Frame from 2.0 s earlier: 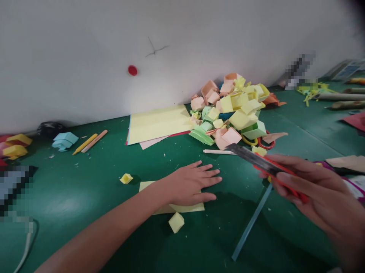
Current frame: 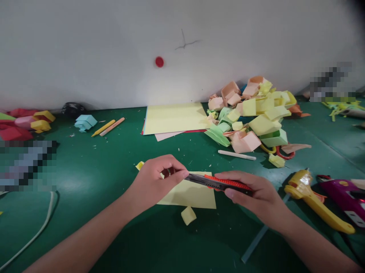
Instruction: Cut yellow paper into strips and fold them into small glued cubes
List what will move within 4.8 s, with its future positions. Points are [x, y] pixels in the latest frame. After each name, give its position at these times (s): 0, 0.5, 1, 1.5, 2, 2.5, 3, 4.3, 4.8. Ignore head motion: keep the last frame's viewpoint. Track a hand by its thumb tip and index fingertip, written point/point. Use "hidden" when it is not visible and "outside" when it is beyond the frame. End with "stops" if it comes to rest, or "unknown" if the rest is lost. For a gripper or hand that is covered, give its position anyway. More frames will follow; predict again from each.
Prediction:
orange utility knife: [218, 183] [222, 181] [217, 183] [218, 182] [223, 177] [222, 175] [215, 182] stops
left hand: [186, 172]/[185, 179] [178, 167]/[177, 173] [188, 179]/[183, 184] [190, 182]/[184, 187] [187, 184]/[180, 188] [194, 182]/[197, 179] [186, 164]/[185, 166] [184, 172]/[184, 173] [188, 183]/[196, 191]
right hand: [224, 188]/[214, 178] [227, 185]/[217, 174] [224, 188]/[215, 178] [225, 186]/[215, 176] [230, 181]/[220, 171] [228, 180]/[221, 169] [223, 187]/[213, 176] [221, 187]/[210, 179] [218, 189]/[208, 180]

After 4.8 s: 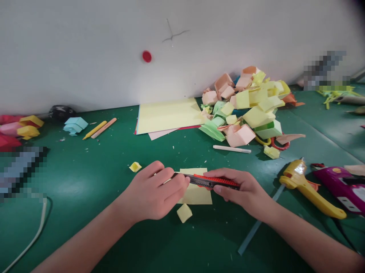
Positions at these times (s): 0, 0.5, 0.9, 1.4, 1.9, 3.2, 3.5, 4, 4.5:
orange utility knife: [209, 181] [212, 177] [212, 177] [209, 180] [212, 176] [220, 169] [214, 175] [234, 165] [226, 173]
left hand: [181, 182]/[189, 189] [169, 172]/[177, 178] [168, 171]/[174, 174] [179, 179]/[183, 182] [174, 178]/[175, 179] [173, 167]/[175, 156] [209, 180]/[211, 180] [177, 156]/[180, 157] [207, 178]/[210, 162]
right hand: [212, 185]/[203, 177] [216, 182]/[206, 171] [218, 181]/[208, 170] [214, 185]/[205, 175] [219, 180]/[210, 169] [224, 172]/[217, 161] [218, 178]/[209, 166] [236, 160]/[227, 157] [229, 166]/[217, 164]

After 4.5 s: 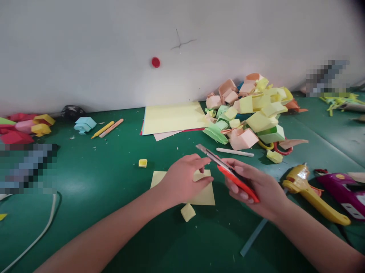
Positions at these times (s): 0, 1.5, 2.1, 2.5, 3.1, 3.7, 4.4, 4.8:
orange utility knife: [230, 174] [208, 211] [215, 203] [214, 193] [211, 189] [217, 192] stops
left hand: [211, 178]/[214, 163] [223, 193]/[225, 193] [195, 163]/[201, 165] [160, 134]/[166, 132] [195, 150]/[207, 153] [252, 132]/[263, 136] [215, 146]/[225, 138] [181, 153]/[187, 136]
right hand: [233, 166]/[221, 165] [222, 208]/[209, 169] [225, 208]/[213, 170] [226, 198]/[210, 181] [220, 192]/[207, 180] [196, 156]/[198, 161] [240, 147]/[227, 149] [271, 143]/[261, 143]

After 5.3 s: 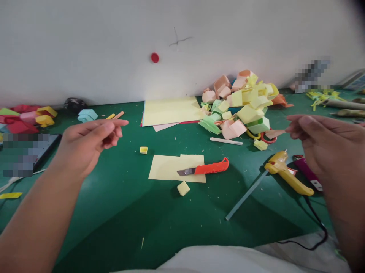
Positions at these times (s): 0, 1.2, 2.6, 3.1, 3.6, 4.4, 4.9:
left hand: [116, 127]/[122, 125] [162, 40]/[191, 70] [157, 145]/[158, 145] [157, 158]/[160, 158] [164, 161]/[166, 163] [220, 157]/[221, 162] [216, 159]/[218, 162]
right hand: [296, 118]/[295, 118] [135, 192]/[126, 188] unknown

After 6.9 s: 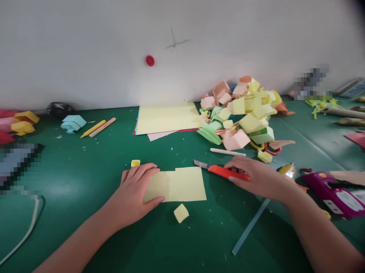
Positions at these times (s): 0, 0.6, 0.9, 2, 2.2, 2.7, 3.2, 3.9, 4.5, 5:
notched yellow paper piece: [175, 185] [170, 184] [168, 183] [169, 180] stops
left hand: [162, 195]/[161, 172] [149, 177]/[149, 168] [147, 172]/[147, 166] [137, 177]/[141, 183] [137, 175]/[139, 180] [136, 171]/[134, 177] [150, 186]/[152, 190] [194, 195]/[198, 203] [186, 191]/[188, 187] [178, 178]/[177, 176]
right hand: [230, 176]/[224, 171] [226, 175]/[222, 167] [226, 174]/[222, 167] [227, 175]/[222, 166] [226, 175]/[222, 166] [226, 175]/[221, 166] [224, 178]/[219, 168] [204, 192]/[201, 198] [273, 158]/[273, 163] [312, 156]/[311, 157]

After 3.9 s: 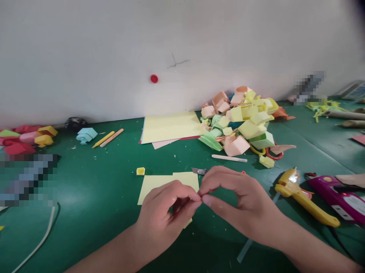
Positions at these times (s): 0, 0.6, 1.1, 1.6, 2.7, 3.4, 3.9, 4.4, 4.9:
orange utility knife: [205, 172] [205, 172] [205, 172] [205, 172] [205, 172] [218, 162] [223, 165] stops
notched yellow paper piece: [169, 181] [169, 181] [169, 181] [169, 181] [169, 181] [182, 186] [189, 187] [188, 190] [185, 187]
left hand: [196, 197]/[199, 204] [189, 195]/[190, 191] [182, 183]/[181, 182] [181, 185]/[181, 186] [153, 185]/[154, 176] [170, 203]/[173, 185] [170, 207]/[175, 186] [159, 201]/[170, 194] [166, 203]/[175, 194]
right hand: [204, 194]/[201, 200] [269, 163]/[270, 167] [315, 160]/[315, 161] [307, 163]/[305, 165] [271, 170]/[259, 165] [227, 170]/[214, 162] [226, 169]/[219, 160] [219, 205]/[203, 185] [206, 187]/[199, 188]

